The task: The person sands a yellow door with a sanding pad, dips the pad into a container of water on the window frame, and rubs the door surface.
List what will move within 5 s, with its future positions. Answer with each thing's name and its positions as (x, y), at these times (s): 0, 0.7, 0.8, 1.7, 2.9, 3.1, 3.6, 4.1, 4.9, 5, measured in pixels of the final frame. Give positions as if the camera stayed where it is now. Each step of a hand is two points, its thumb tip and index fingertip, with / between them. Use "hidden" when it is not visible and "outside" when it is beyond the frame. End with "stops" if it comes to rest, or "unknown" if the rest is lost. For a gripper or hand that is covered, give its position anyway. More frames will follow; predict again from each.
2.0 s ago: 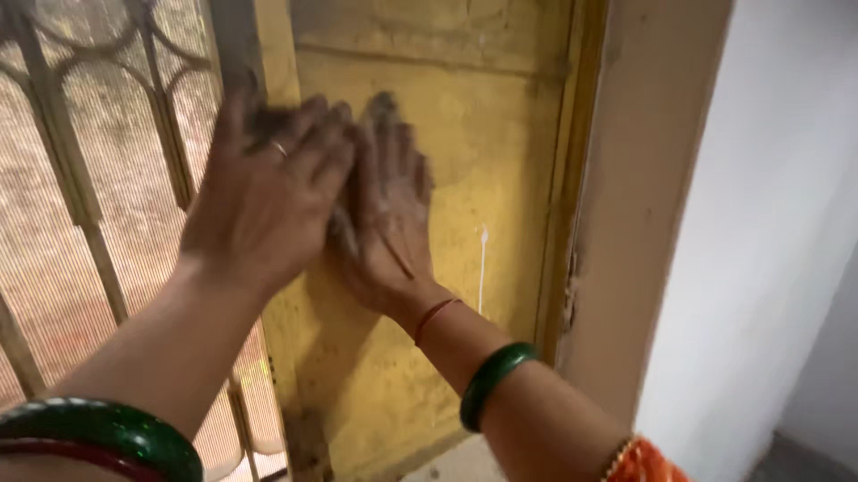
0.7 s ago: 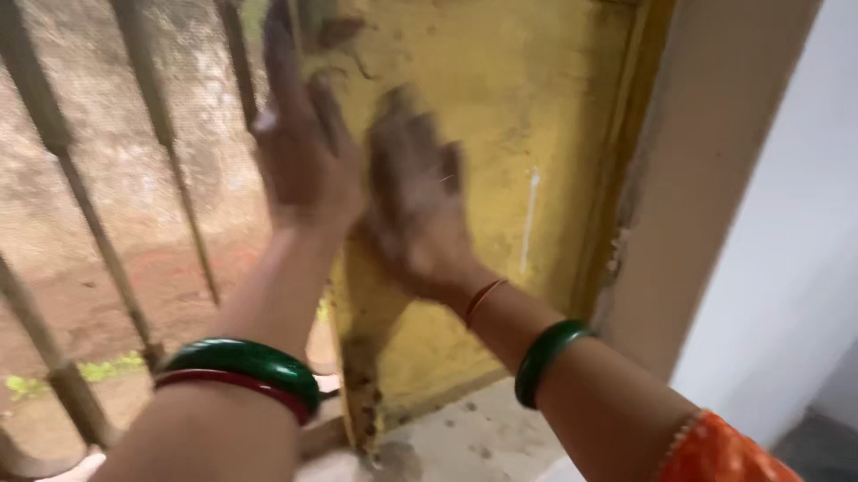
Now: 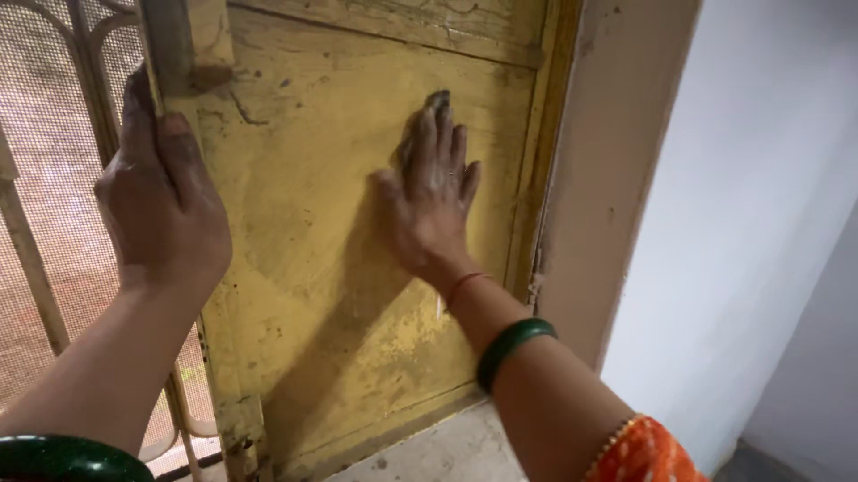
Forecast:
dark green sanding pad: (429, 131) (266, 179) (369, 63) (260, 200) (260, 147) (257, 227) (321, 344) (347, 237) (286, 303) (345, 139)
left hand: (169, 116)/(148, 66) (160, 108)/(136, 51) (161, 110)/(134, 53) (155, 117)/(120, 52) (168, 202)/(176, 195) (177, 223)/(188, 202) (181, 272)/(160, 276) (176, 278)/(155, 278) (186, 287)/(172, 297) (186, 290)/(170, 296)
right hand: (353, 189)/(386, 114) (303, 232)/(258, 163) (317, 149)/(325, 58) (254, 267)/(220, 187) (263, 223)/(220, 144) (273, 293)/(217, 228) (337, 377)/(277, 352) (331, 315)/(297, 268) (317, 338)/(262, 293) (317, 234)/(305, 167)

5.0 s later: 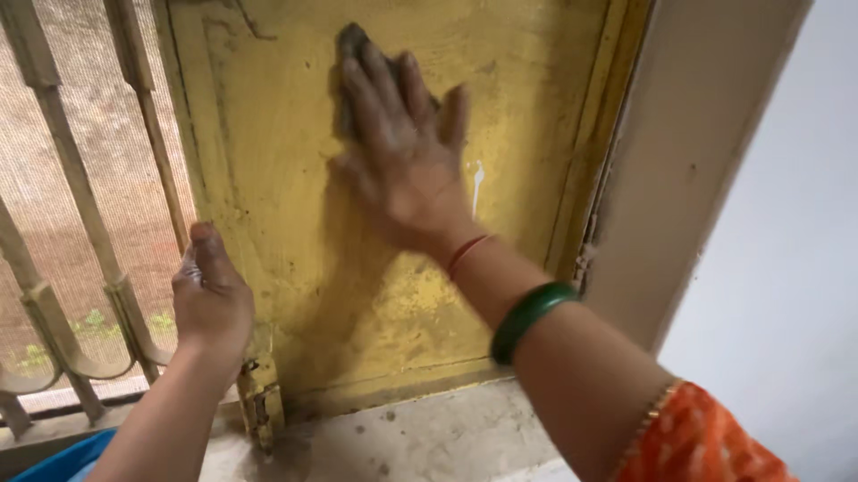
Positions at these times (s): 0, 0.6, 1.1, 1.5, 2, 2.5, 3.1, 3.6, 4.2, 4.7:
dark green sanding pad: (370, 83) (304, 252) (351, 292) (476, 285) (465, 213) (492, 185) (491, 149) (501, 165) (259, 326) (27, 451)
left hand: (208, 228)/(207, 234) (213, 217)/(211, 228) (205, 225)/(201, 232) (209, 229)/(225, 202) (425, 213)/(397, 175) (477, 176)/(461, 148) (504, 132)/(498, 103) (456, 160)/(447, 153) (175, 339)/(215, 332) outside
right hand: (335, 187)/(322, 110) (325, 281)/(271, 243) (385, 298)/(352, 283) (474, 273)/(464, 254) (480, 190)/(474, 175) (506, 158)/(508, 147) (506, 176)/(504, 169) (542, 162)/(521, 162) (241, 315)/(256, 308) (20, 457)/(8, 441)

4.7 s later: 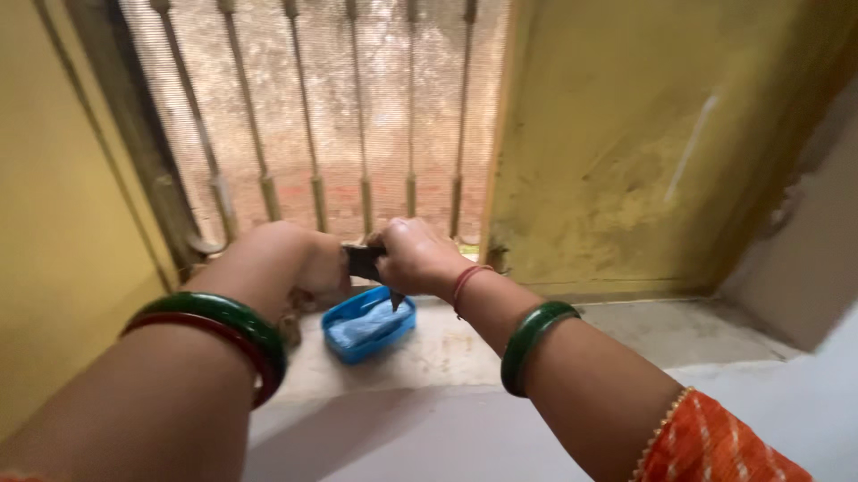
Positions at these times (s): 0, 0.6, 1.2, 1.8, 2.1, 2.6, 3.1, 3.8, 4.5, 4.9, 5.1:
dark green sanding pad: (371, 265) (350, 285) (359, 306) (467, 263) (668, 159) (694, 154) (697, 162) (706, 134) (712, 48) (675, 64) (684, 81)
left hand: (325, 302)/(332, 301) (349, 359)/(334, 319) (345, 372)/(332, 319) (404, 308)/(395, 284) (592, 177)/(598, 148) (561, 146)/(640, 59) (535, 140)/(623, 54) (521, 138)/(612, 68) (545, 165)/(641, 57) (539, 154)/(635, 68) (552, 168)/(646, 58)
right hand: (384, 263)/(368, 255) (367, 293)/(360, 292) (390, 309)/(359, 310) (485, 230)/(466, 233) (699, 122)/(662, 138) (714, 132)/(707, 128) (718, 141)/(706, 133) (722, 112)/(703, 103) (711, 74)/(731, 11) (621, 115)/(677, 48) (606, 113)/(674, 42)

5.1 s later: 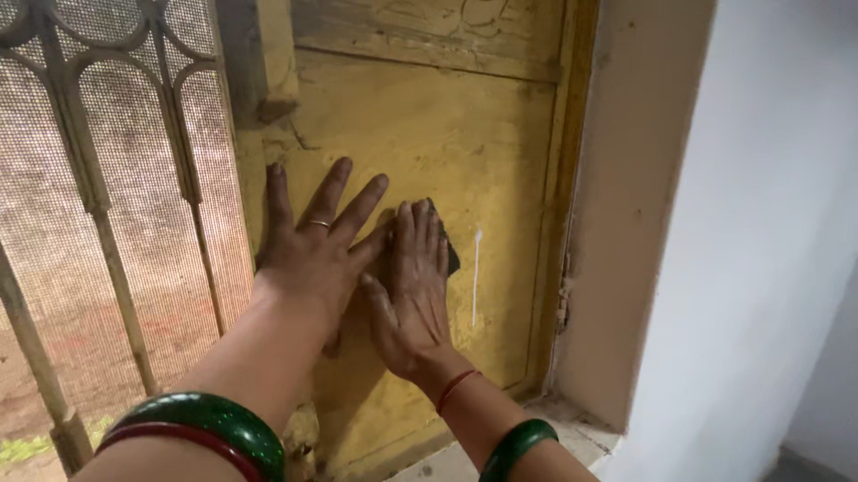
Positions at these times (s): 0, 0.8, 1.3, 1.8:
dark green sanding pad: (432, 241) (430, 307) (419, 326) (458, 233)
left hand: (323, 364)/(392, 223) (360, 338)/(402, 197) (389, 347)/(421, 200) (355, 340)/(387, 205)
right hand: (372, 283)/(411, 208) (401, 346)/(427, 286) (401, 384)/(384, 323) (419, 286)/(419, 222)

